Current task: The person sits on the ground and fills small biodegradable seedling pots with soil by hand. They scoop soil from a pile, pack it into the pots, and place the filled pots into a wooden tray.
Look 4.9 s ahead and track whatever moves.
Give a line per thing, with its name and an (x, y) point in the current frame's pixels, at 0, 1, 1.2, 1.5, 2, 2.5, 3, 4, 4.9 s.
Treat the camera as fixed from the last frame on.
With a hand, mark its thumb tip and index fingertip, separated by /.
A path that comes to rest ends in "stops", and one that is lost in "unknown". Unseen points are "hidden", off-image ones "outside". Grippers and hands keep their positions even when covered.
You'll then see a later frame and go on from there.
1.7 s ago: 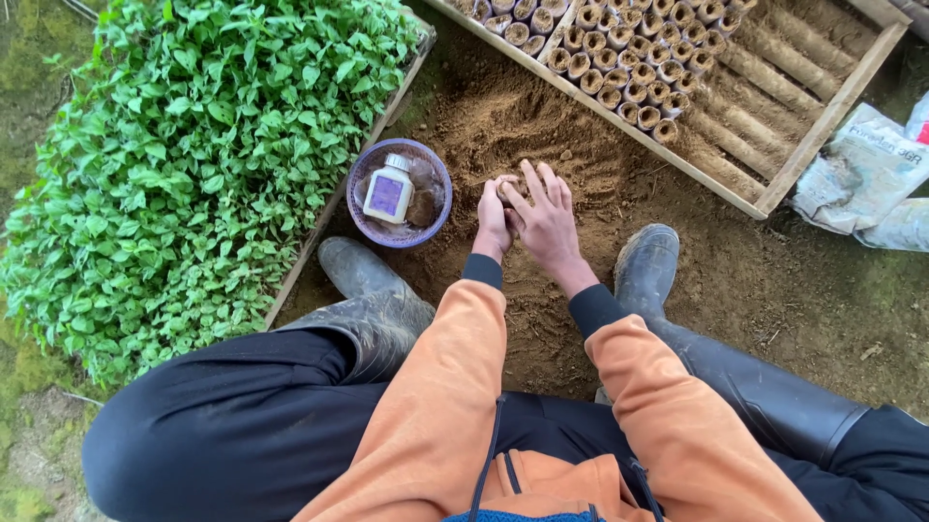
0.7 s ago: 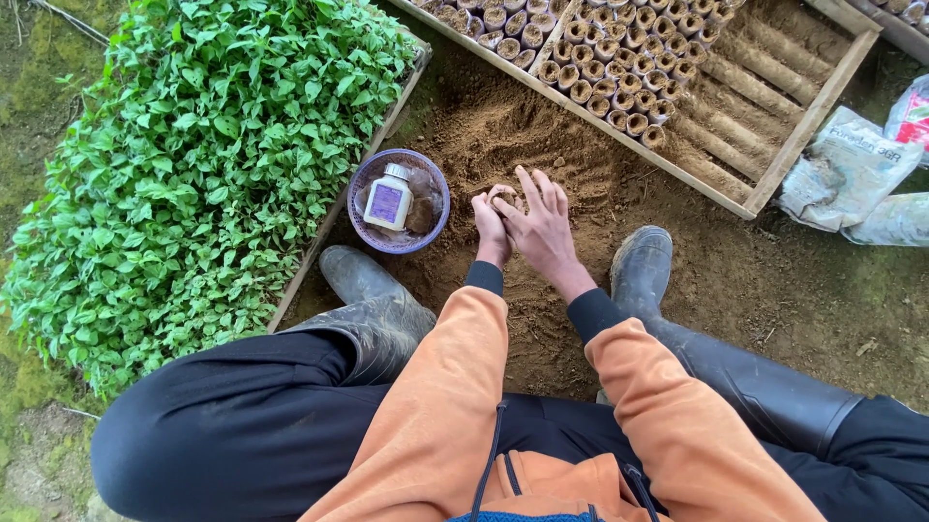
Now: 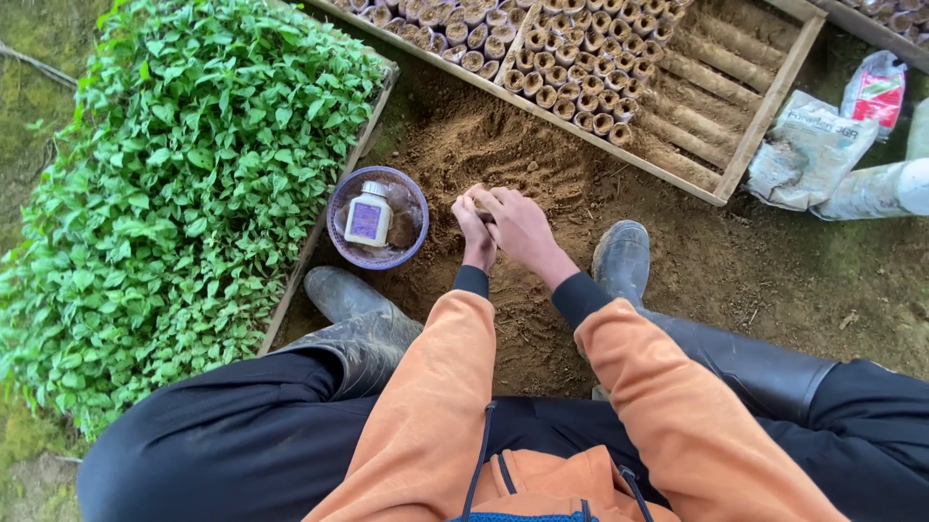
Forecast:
small soil-filled plastic seedling pot: (480, 209) outside outside outside outside outside outside outside hidden
left hand: (457, 196)/(480, 187) (564, 269)/(537, 233) (566, 274)/(537, 237) (568, 278)/(537, 247) (567, 282)/(534, 253) (569, 280)/(535, 253) (571, 275)/(539, 244) (509, 260)/(473, 250) (509, 255)/(491, 230)
right hand: (490, 230)/(478, 194) outside (761, 15)/outside (721, 13)/outside (713, 9)/outside (709, 6)/outside (724, 22)/(726, 4) (498, 211)/(494, 197) (437, 204)/(441, 191)

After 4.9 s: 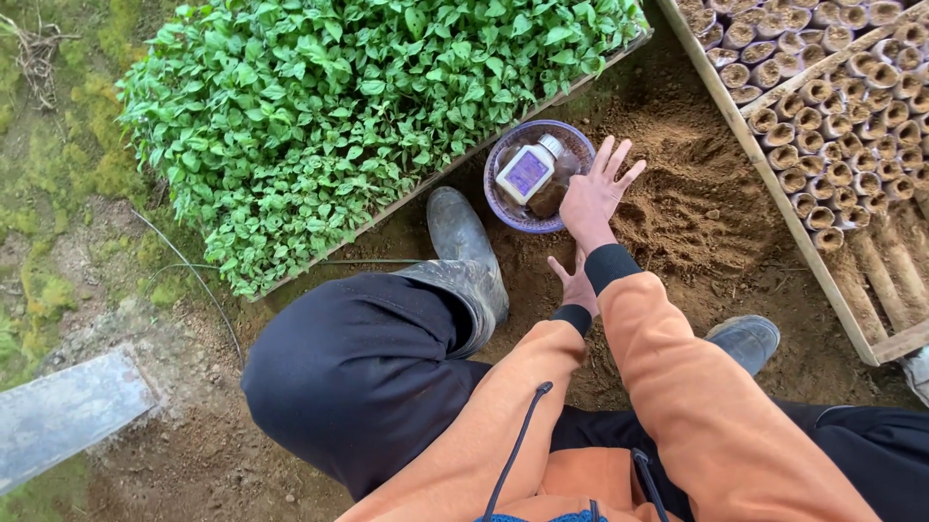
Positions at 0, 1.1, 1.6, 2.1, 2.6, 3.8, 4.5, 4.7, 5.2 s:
small clear plastic seedling pot: hidden (616, 191) (696, 227) (701, 223) (698, 225) (696, 223) (689, 224) (688, 226) (681, 224)
left hand: (608, 279)/(607, 246) (617, 232)/(626, 225) (689, 233)/(692, 236) (679, 220)/(689, 218) (685, 225)/(686, 228) (680, 224)/(675, 216) (677, 227)/(672, 230) (685, 233)/(681, 235) (676, 236)/(677, 225)
right hand: (576, 191)/(587, 181) (631, 202)/(630, 201) (698, 243)/(708, 232) (716, 236)/(709, 231) (704, 240)/(714, 219) (715, 227)/(711, 220) (676, 240)/(682, 241) (676, 238)/(686, 237) (684, 234)/(681, 238)

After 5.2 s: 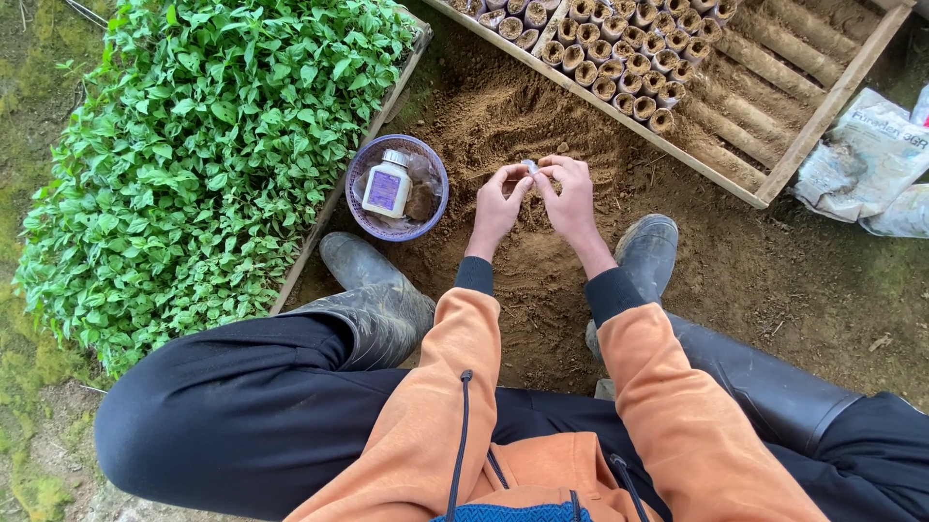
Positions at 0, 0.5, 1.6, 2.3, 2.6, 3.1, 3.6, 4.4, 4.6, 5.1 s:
small clear plastic seedling pot: (528, 168) (528, 172) (528, 167) (520, 173) (518, 177) (525, 177) (532, 173) (492, 156) (487, 156) (500, 156)
left hand: (530, 180)/(528, 171) (518, 173)/(522, 169) (495, 163)/(505, 162) (497, 165)/(498, 166) (500, 169)/(489, 165) (522, 174)/(506, 160) (506, 171)/(507, 159) (464, 145)/(444, 125) (444, 136)/(429, 119) (487, 126)/(475, 104)
right hand: (535, 176)/(536, 180) (537, 174)/(536, 176) (540, 167)/(537, 169) (530, 179)/(532, 178) (527, 188)/(533, 184) (535, 171)/(530, 169) (532, 175)/(528, 169) (523, 205)/(557, 168) (489, 225)/(532, 170) (520, 191)/(514, 178)

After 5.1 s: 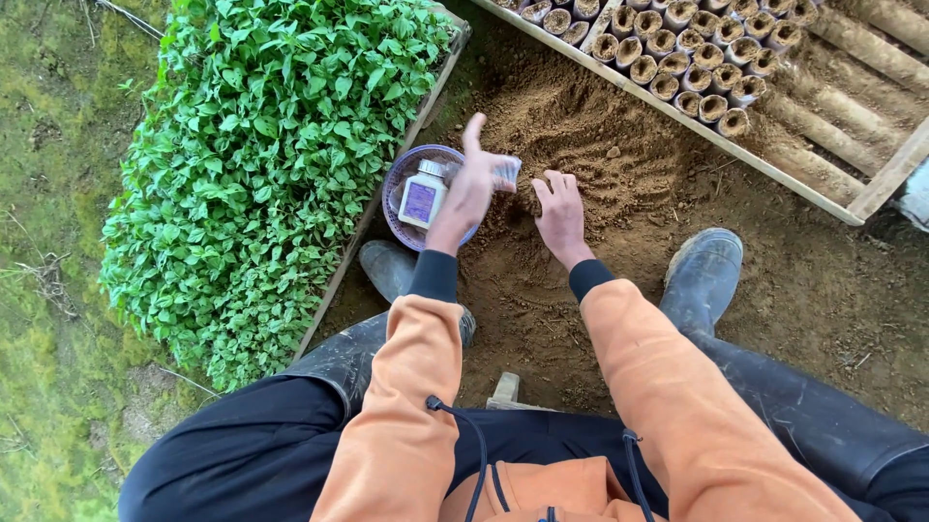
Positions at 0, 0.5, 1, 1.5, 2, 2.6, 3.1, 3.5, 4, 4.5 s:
small clear plastic seedling pot: (504, 173) (541, 204) (534, 209) (526, 208) (532, 207) (525, 208) stops
left hand: (486, 144)/(478, 115) (553, 232)/(548, 228) (546, 241)/(545, 236) (543, 238)/(537, 233) (546, 234)/(546, 222) (542, 237)/(540, 233) (538, 237)/(534, 230) (544, 229)/(538, 222) (535, 245)/(534, 237) (535, 247)/(531, 236)
right hand: (539, 194)/(532, 182) (558, 199)/(553, 175) (566, 211)/(539, 170) (547, 220)/(542, 175) (548, 212)/(528, 173) (546, 237)/(567, 179) (552, 205)/(539, 190) (547, 222)/(517, 180) (555, 240)/(564, 177) (547, 205)/(538, 201)

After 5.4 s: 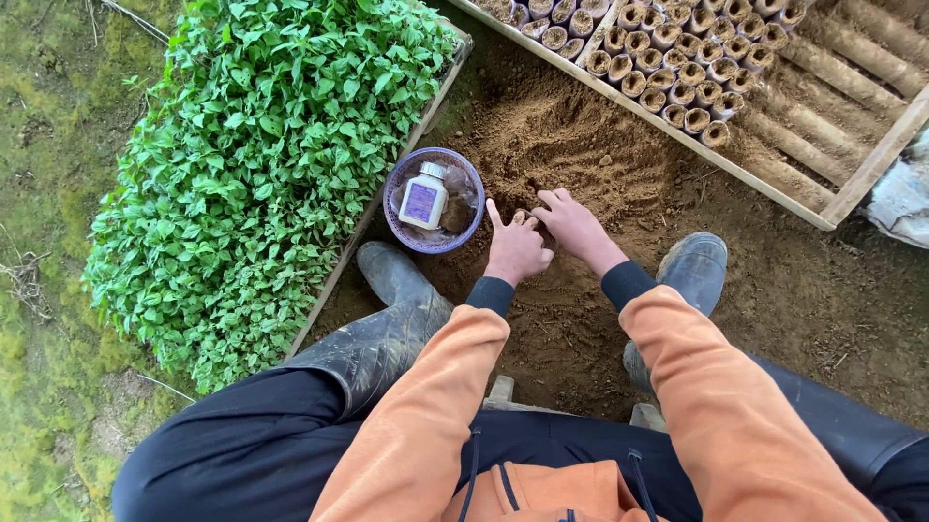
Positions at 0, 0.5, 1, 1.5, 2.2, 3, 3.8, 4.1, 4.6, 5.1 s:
left hand: (542, 251)/(532, 242) (546, 245)/(546, 226) (542, 247)/(537, 239) (540, 245)/(539, 226) (539, 249)/(534, 238) (546, 247)/(538, 234) (541, 252)/(536, 236) (546, 241)/(543, 230) (524, 235)/(533, 239) (521, 189)/(541, 193)
right hand: (552, 220)/(544, 217) (552, 225)/(524, 203) (558, 234)/(553, 200) (544, 231)/(523, 201) (553, 235)/(538, 208) (553, 227)/(524, 197) (550, 219)/(543, 203) (560, 234)/(529, 193) (537, 219)/(529, 196) (551, 217)/(538, 199)

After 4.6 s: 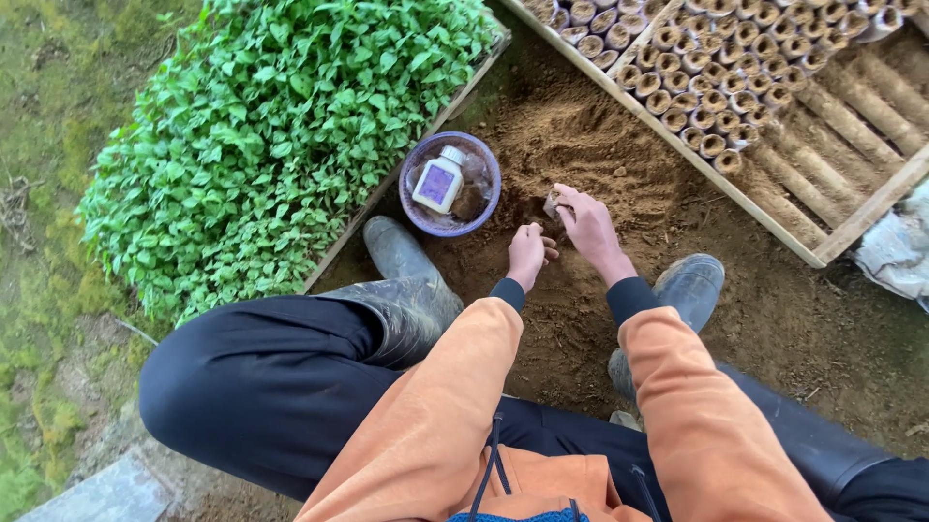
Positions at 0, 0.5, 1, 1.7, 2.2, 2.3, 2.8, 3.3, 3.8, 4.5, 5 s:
small clear plastic seedling pot: (556, 204) (564, 203) (565, 203) (526, 195) (565, 194) (568, 195) (561, 200) (563, 201) (559, 194) (541, 194) (556, 194)
left hand: (538, 226)/(545, 232) (544, 181)/(562, 188) (550, 176)/(571, 191) (518, 177)/(529, 187) (561, 173)/(570, 184) (559, 174)/(573, 186) (555, 178)/(561, 195) (566, 181)/(557, 200) (559, 174)/(568, 184) (530, 180)/(539, 184) (548, 174)/(558, 177)
right hand: (557, 210)/(553, 186) (575, 208)/(567, 187) (590, 206)/(564, 193) (571, 197)/(564, 194) (583, 189)/(590, 167) (600, 195)/(601, 169) (581, 206)/(567, 185) (573, 207)/(574, 199) (566, 208)/(565, 201) (576, 189)/(572, 182) (554, 202)/(563, 172)

